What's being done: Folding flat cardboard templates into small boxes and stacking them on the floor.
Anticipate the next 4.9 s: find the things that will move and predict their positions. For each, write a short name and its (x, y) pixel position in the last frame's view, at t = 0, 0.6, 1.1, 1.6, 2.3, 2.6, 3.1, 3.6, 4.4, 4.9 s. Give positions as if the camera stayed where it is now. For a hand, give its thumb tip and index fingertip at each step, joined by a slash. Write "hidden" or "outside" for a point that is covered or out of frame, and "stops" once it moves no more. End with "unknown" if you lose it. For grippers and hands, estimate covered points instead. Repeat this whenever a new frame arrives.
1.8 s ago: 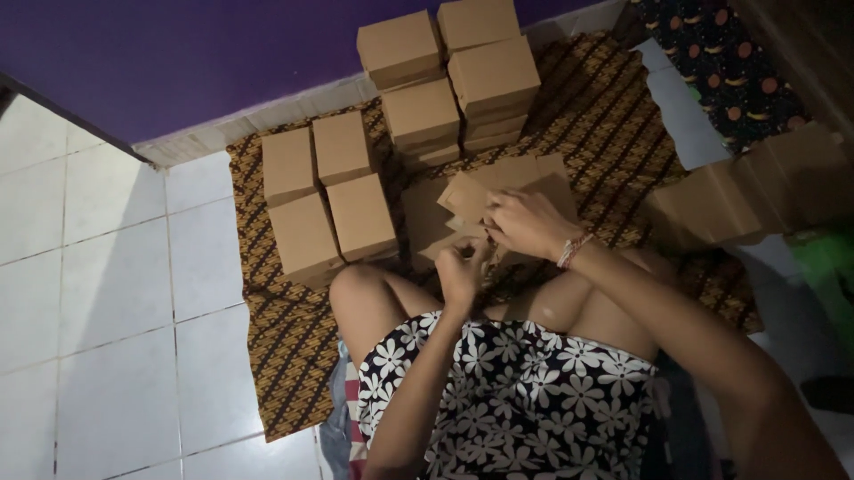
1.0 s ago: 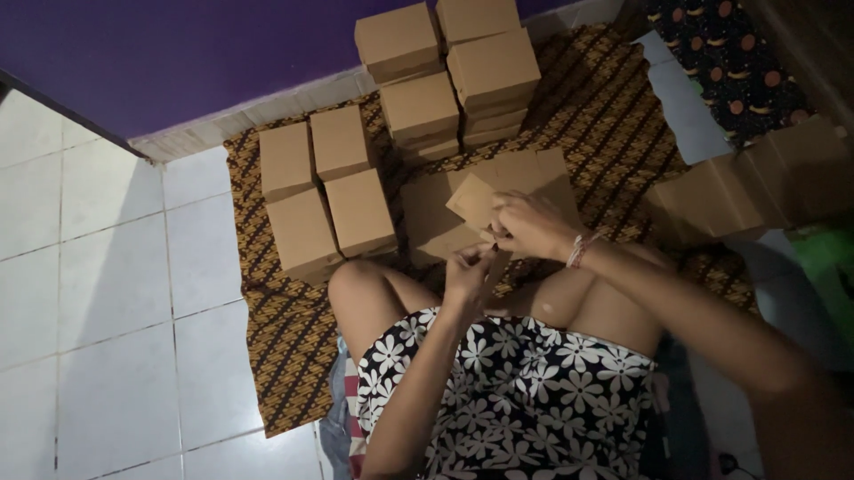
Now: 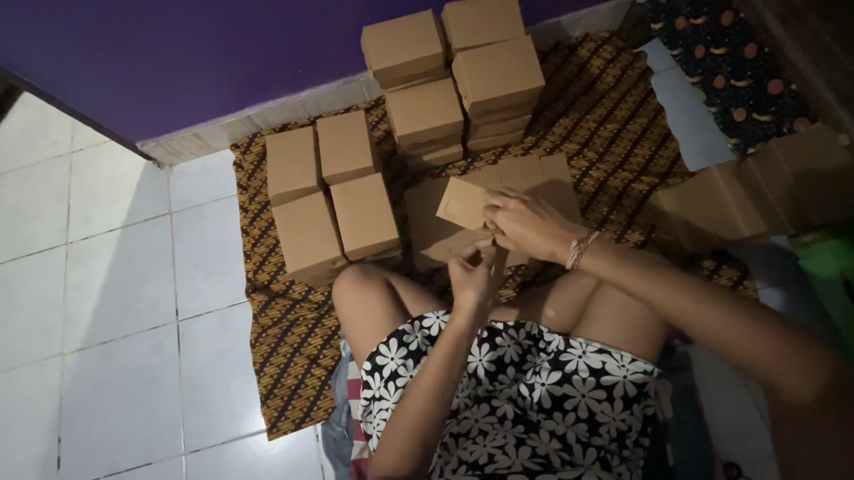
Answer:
partly folded brown cardboard box: (488, 237) (506, 260) (508, 261) (503, 262) (485, 252) (485, 247) (493, 240) stops
left hand: (495, 250)/(500, 245) (512, 260)/(517, 262) (503, 256)/(496, 242) (506, 257)/(506, 250) (490, 250)/(478, 242) (489, 247)/(478, 242) (511, 255)/(496, 249) (504, 253)/(496, 245) stops
right hand: (494, 228)/(504, 225) (497, 241)/(505, 237) (500, 236)/(504, 230) (504, 244)/(510, 241) (496, 234)/(494, 229) (504, 239)/(502, 236) (497, 236)/(513, 237) (505, 237)/(520, 241) (493, 232)/(512, 236) (499, 237)/(513, 235)

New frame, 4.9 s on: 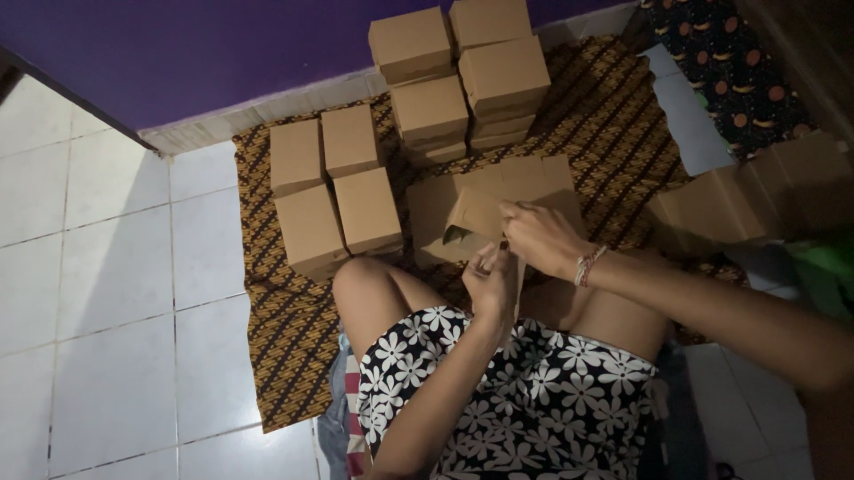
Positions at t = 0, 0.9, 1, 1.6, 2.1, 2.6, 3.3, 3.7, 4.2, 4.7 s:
left hand: (505, 249)/(497, 245) (498, 251)/(488, 248) (499, 250)/(487, 247) (505, 244)/(486, 243) (509, 243)/(475, 242) (503, 242)/(477, 242) (497, 242)/(485, 236) (492, 238)/(484, 236) stops
right hand: (500, 238)/(514, 236) (499, 236)/(508, 236) (497, 235)/(507, 234) (495, 232)/(508, 231) (499, 226)/(510, 230) (490, 227)/(494, 231) (501, 226)/(506, 231) (496, 225)/(499, 233) (489, 229)/(500, 228) (503, 230)/(504, 228)

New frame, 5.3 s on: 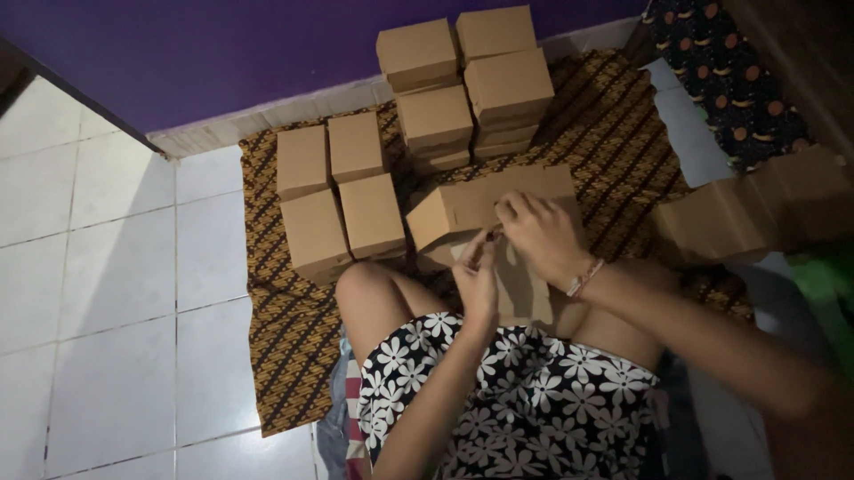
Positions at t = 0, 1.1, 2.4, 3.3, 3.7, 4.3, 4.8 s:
partly folded brown cardboard box: (483, 244) (544, 208) (541, 268) (611, 282) (614, 290) (588, 277) (558, 287)
left hand: (490, 247)/(487, 232) (443, 232)/(449, 199) (523, 251)/(523, 241) (544, 310)/(534, 291) (536, 318)/(524, 312) (510, 303)/(499, 301) (504, 304)/(502, 269)
right hand: (516, 229)/(507, 214) (662, 204)/(647, 144) (522, 250)/(529, 231) (569, 307)/(568, 299) (566, 309)/(565, 301) (539, 345)/(539, 327) (516, 315)/(506, 302)

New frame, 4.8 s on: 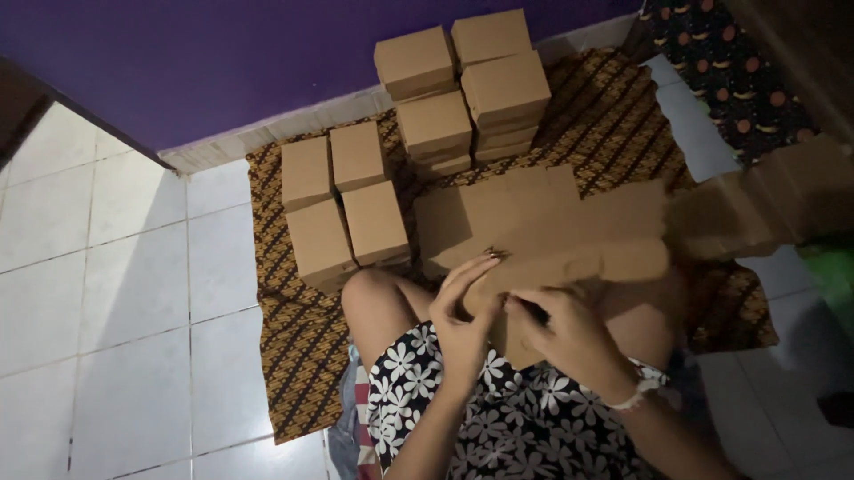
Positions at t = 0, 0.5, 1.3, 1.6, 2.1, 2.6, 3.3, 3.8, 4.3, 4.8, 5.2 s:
partly folded brown cardboard box: (554, 280) (506, 271) (540, 291) (544, 294) (530, 292) (527, 286) (546, 287) (529, 248) (527, 236) (519, 241) (511, 245)
left hand: (501, 299)/(497, 264) (440, 279)/(456, 261) (471, 291)/(488, 294) (478, 285)/(477, 276) (523, 290)/(522, 307) (507, 300)/(510, 295) (544, 286)/(548, 271) (549, 256)/(547, 240) (541, 256)/(536, 236) (527, 252)/(524, 237) (529, 257)/(526, 236)
right hand: (513, 309)/(503, 297) (609, 298)/(595, 271) (637, 300)/(644, 261) (641, 264)/(645, 261) (559, 301)/(549, 296) (571, 292)/(564, 288) (569, 279)/(574, 278) (563, 248)/(570, 251) (557, 241)/(560, 230) (552, 240)/(559, 229) (548, 240)/(556, 233)

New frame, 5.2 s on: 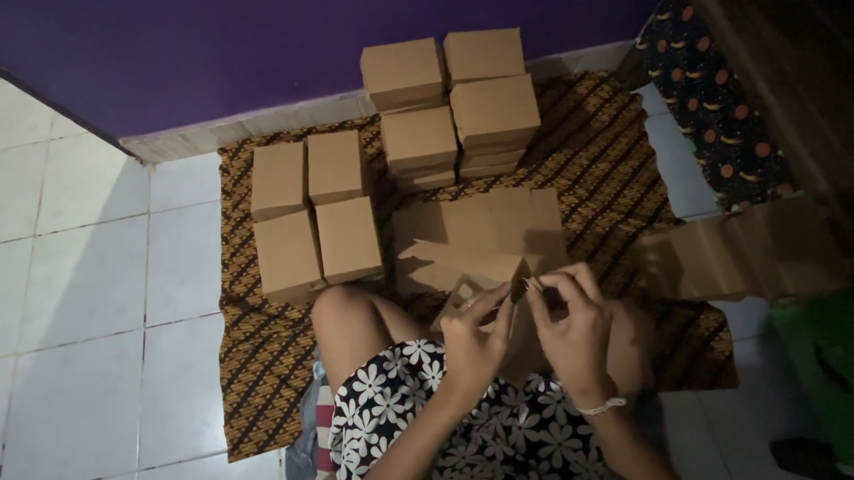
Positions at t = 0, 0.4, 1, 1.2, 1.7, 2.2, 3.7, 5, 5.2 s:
partly folded brown cardboard box: (491, 291) (492, 283) (495, 290) (488, 279) (482, 284) (488, 277) (487, 302) (508, 313) (514, 315)
left hand: (509, 305)/(508, 283) (504, 305)/(503, 282) (503, 317)/(500, 282) (496, 310)/(493, 283) (498, 313)/(498, 287) (478, 301)/(472, 271) (501, 290)/(500, 307) (533, 321)/(531, 337) (546, 329)/(539, 343)
right hand: (530, 290)/(539, 284) (526, 293)/(532, 283) (522, 300)/(526, 288) (523, 313)/(523, 288) (519, 306)/(520, 291) (501, 332)/(477, 290) (509, 331)/(531, 284) (542, 314)/(548, 312) (546, 310)/(554, 313)

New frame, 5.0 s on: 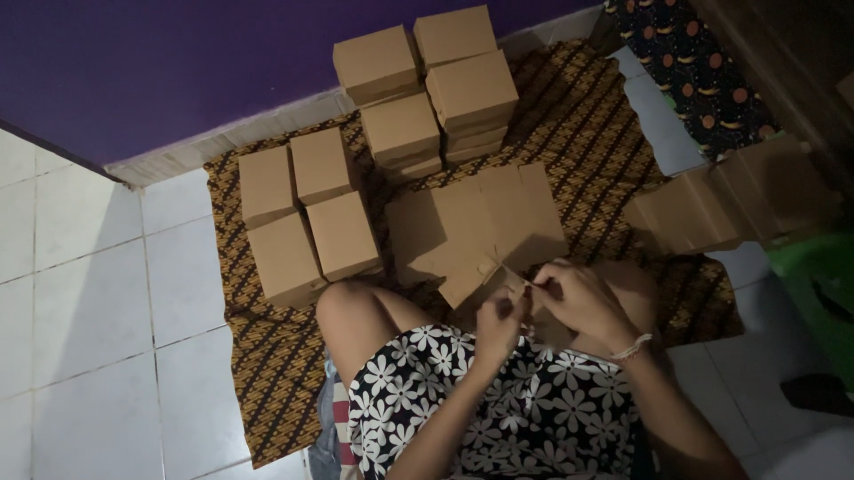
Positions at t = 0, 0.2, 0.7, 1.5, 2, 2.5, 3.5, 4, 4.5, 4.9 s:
partly folded brown cardboard box: (500, 293) (507, 295) (494, 271) (468, 257) (474, 240) (476, 242) (468, 260) (470, 261) (466, 262) (458, 270)
left hand: (526, 298)/(526, 315) (539, 303)/(535, 318) (526, 297)/(529, 302) (509, 274)/(513, 272) (505, 265)/(506, 262) (505, 273)/(503, 268) (506, 276)/(504, 284) (497, 277)/(498, 275) (487, 285)/(491, 280) (484, 286)/(487, 277)
right hand: (532, 289)/(539, 287) (537, 285)/(545, 287) (536, 279)/(540, 274) (526, 261)/(537, 260) (516, 265)/(529, 262) (510, 272)/(517, 261) (509, 279)/(514, 274) (507, 276)/(506, 275) (501, 276)/(506, 272) (493, 276)/(495, 269)

